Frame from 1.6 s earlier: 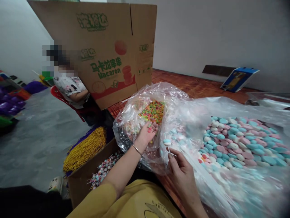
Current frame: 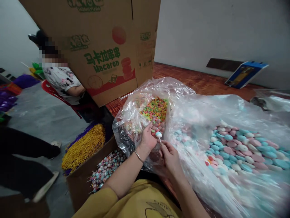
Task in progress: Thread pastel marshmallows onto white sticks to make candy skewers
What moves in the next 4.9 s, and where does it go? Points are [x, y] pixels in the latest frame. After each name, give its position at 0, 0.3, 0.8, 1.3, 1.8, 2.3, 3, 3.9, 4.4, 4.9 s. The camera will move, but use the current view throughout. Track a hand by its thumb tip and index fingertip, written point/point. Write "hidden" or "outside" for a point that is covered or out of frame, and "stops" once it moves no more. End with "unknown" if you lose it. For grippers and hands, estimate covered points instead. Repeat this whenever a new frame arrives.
white stick candy skewer with blue marshmallow: [159, 136] [156, 140] [157, 138] [158, 134] [160, 133] [169, 122] [234, 162] [257, 186] [270, 201] [252, 177]
white and pink marshmallow: hidden hidden hidden hidden hidden hidden hidden hidden [227, 148] [235, 170]
left hand: [153, 123]/[155, 118] [147, 120]/[155, 116] [156, 127]/[158, 119] [158, 128]/[160, 123] [160, 126]/[162, 126] [176, 114]/[174, 117] [226, 136]/[227, 134] [233, 147]/[235, 147] [225, 149]/[228, 145] [240, 179]/[243, 167]
right hand: [159, 141]/[156, 142] [158, 146]/[154, 148] [159, 144]/[156, 146] [159, 141]/[157, 145] [161, 140]/[156, 140] [168, 132]/[164, 132] [235, 170]/[221, 166] unknown

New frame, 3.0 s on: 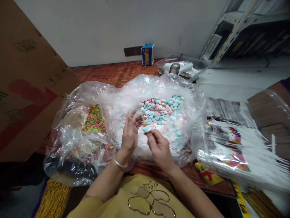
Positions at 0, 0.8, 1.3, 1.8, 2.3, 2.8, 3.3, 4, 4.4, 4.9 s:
white stick candy skewer with blue marshmallow: [147, 128] [166, 131] [176, 132] [163, 128] [112, 144] [102, 138] [95, 133] [107, 150] [117, 164] [124, 163]
white and pink marshmallow: hidden hidden [156, 114] [154, 131] [105, 153] [74, 172] [75, 175] [81, 165] [103, 155] [110, 150]
left hand: [133, 116]/[137, 112] [155, 113]/[156, 112] [155, 116]/[156, 112] [157, 135]/[157, 125] [110, 155]/[109, 149] [76, 173]/[77, 168] [77, 176]/[78, 171] [82, 167]/[83, 162] [105, 159]/[105, 151] [110, 153]/[111, 147]

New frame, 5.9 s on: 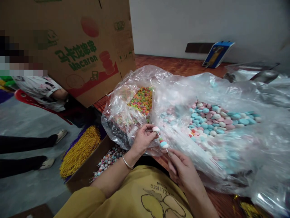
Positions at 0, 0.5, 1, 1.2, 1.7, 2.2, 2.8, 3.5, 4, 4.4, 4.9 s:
white stick candy skewer with blue marshmallow: [164, 145] [164, 144] [173, 144] [183, 142] [193, 148] [181, 136] [218, 140] [209, 148] [216, 148] [210, 148] [213, 149]
white and pink marshmallow: [156, 130] [161, 131] [173, 135] [184, 130] [182, 128] [180, 126] [219, 131] [206, 138] [214, 138] [208, 140] [210, 139]
left hand: [159, 132]/[154, 128] [163, 133]/[161, 130] [175, 137]/[172, 134] [179, 129]/[177, 123] [204, 124]/[196, 135] [177, 112]/[183, 118] [194, 131]/[194, 132] [198, 127]/[196, 127] [192, 133]/[189, 135] [191, 128]/[194, 131] [192, 131]/[192, 133]
right hand: [167, 151]/[161, 152] [166, 150]/[161, 150] [174, 148]/[167, 151] [184, 148]/[179, 156] [191, 156]/[186, 163] [186, 143]/[179, 149] [221, 149]/[209, 152] [216, 156]/[214, 168] [221, 157]/[213, 165] [216, 158]/[212, 168] [218, 158]/[211, 167]

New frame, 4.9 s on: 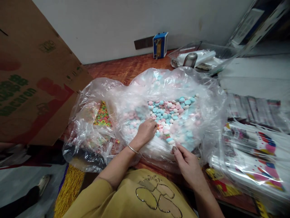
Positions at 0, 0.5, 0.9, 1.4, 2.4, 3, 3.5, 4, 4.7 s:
white stick candy skewer with blue marshmallow: [170, 140] [167, 141] [166, 140] [171, 137] [150, 146] [143, 147] [139, 150] [143, 148] [143, 145]
white and pink marshmallow: [166, 132] [163, 134] [163, 133] [168, 129] [146, 136] [140, 138] [135, 141] [140, 139] [140, 138]
left hand: [156, 128]/[157, 129] [160, 127]/[158, 128] [158, 128]/[159, 130] [158, 124]/[157, 126] [116, 143]/[116, 144] [119, 144]/[121, 143] [118, 140]/[118, 140] [112, 126]/[113, 126] [107, 117]/[108, 117]
right hand: [173, 148]/[173, 156] [171, 148]/[174, 159] [170, 147]/[171, 156] [173, 145]/[171, 151] [150, 157]/[151, 159] [144, 158]/[146, 164] [140, 160]/[143, 167] [143, 157]/[145, 163] [144, 156]/[146, 161]

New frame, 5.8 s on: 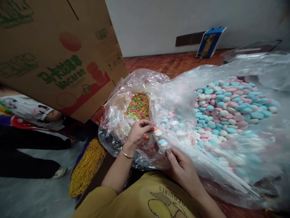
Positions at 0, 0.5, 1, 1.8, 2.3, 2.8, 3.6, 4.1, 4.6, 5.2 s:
white stick candy skewer with blue marshmallow: [162, 142] [164, 143] [182, 153] [236, 145] [254, 158] [250, 157] [267, 162] [240, 159] [242, 158] [235, 155]
white and pink marshmallow: [158, 133] [160, 134] [177, 143] [231, 135] [252, 148] [249, 146] [266, 150] [236, 146] [239, 145] [234, 144]
pale pink marshmallow: hidden hidden hidden hidden hidden hidden [257, 121] [237, 126] [238, 129] [246, 132]
small red candy ring: [155, 128] [157, 128] [179, 137] [238, 129] [251, 141] [248, 140] [265, 141] [234, 137] [237, 137] [234, 136]
left hand: [155, 126]/[152, 126] [159, 128]/[155, 126] [183, 128]/[179, 128] [243, 117]/[242, 131] [234, 103]/[240, 102] [245, 105]/[243, 107] [265, 117]/[252, 110] [249, 128]/[229, 122] [246, 132]/[231, 124] [250, 123]/[234, 124]
right hand: [166, 151]/[168, 162] [167, 152]/[169, 163] [187, 165]/[183, 173] [239, 152]/[226, 159] [265, 168]/[242, 172] [263, 167]/[239, 171] [278, 174]/[249, 177] [252, 172]/[233, 176] [255, 170]/[231, 174] [241, 166]/[224, 172]

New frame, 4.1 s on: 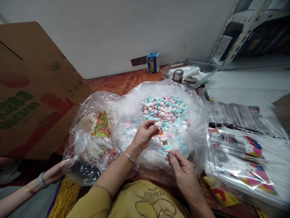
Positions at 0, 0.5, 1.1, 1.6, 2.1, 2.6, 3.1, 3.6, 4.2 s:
white stick candy skewer with blue marshmallow: [166, 147] [166, 146] [164, 146] [163, 148] [164, 151] [158, 153] [155, 151] [107, 162] [99, 159]
white and pink marshmallow: [163, 139] [164, 138] [162, 137] [161, 140] [159, 142] [157, 143] [154, 145] [108, 158] [102, 155]
pale pink marshmallow: [158, 125] [160, 127] [161, 128] [161, 132] [158, 133] [155, 135] [152, 137] [107, 152] [105, 151]
blue marshmallow: hidden hidden hidden hidden [159, 131] [151, 130] [149, 132] [106, 148] [107, 148]
left hand: [160, 125]/[157, 123] [161, 128]/[158, 124] [158, 123]/[158, 124] [163, 126]/[163, 129] [164, 129]/[164, 132] [155, 127]/[156, 126] [146, 143]/[153, 130] [112, 158]/[111, 152] [104, 155]/[98, 151]
right hand: [169, 155]/[166, 162] [169, 153]/[165, 161] [164, 153]/[162, 161] [164, 155]/[164, 166] [163, 155]/[161, 162] [159, 161]/[157, 168] [157, 160]/[157, 165] [132, 179]/[133, 178] [139, 185]/[137, 190]

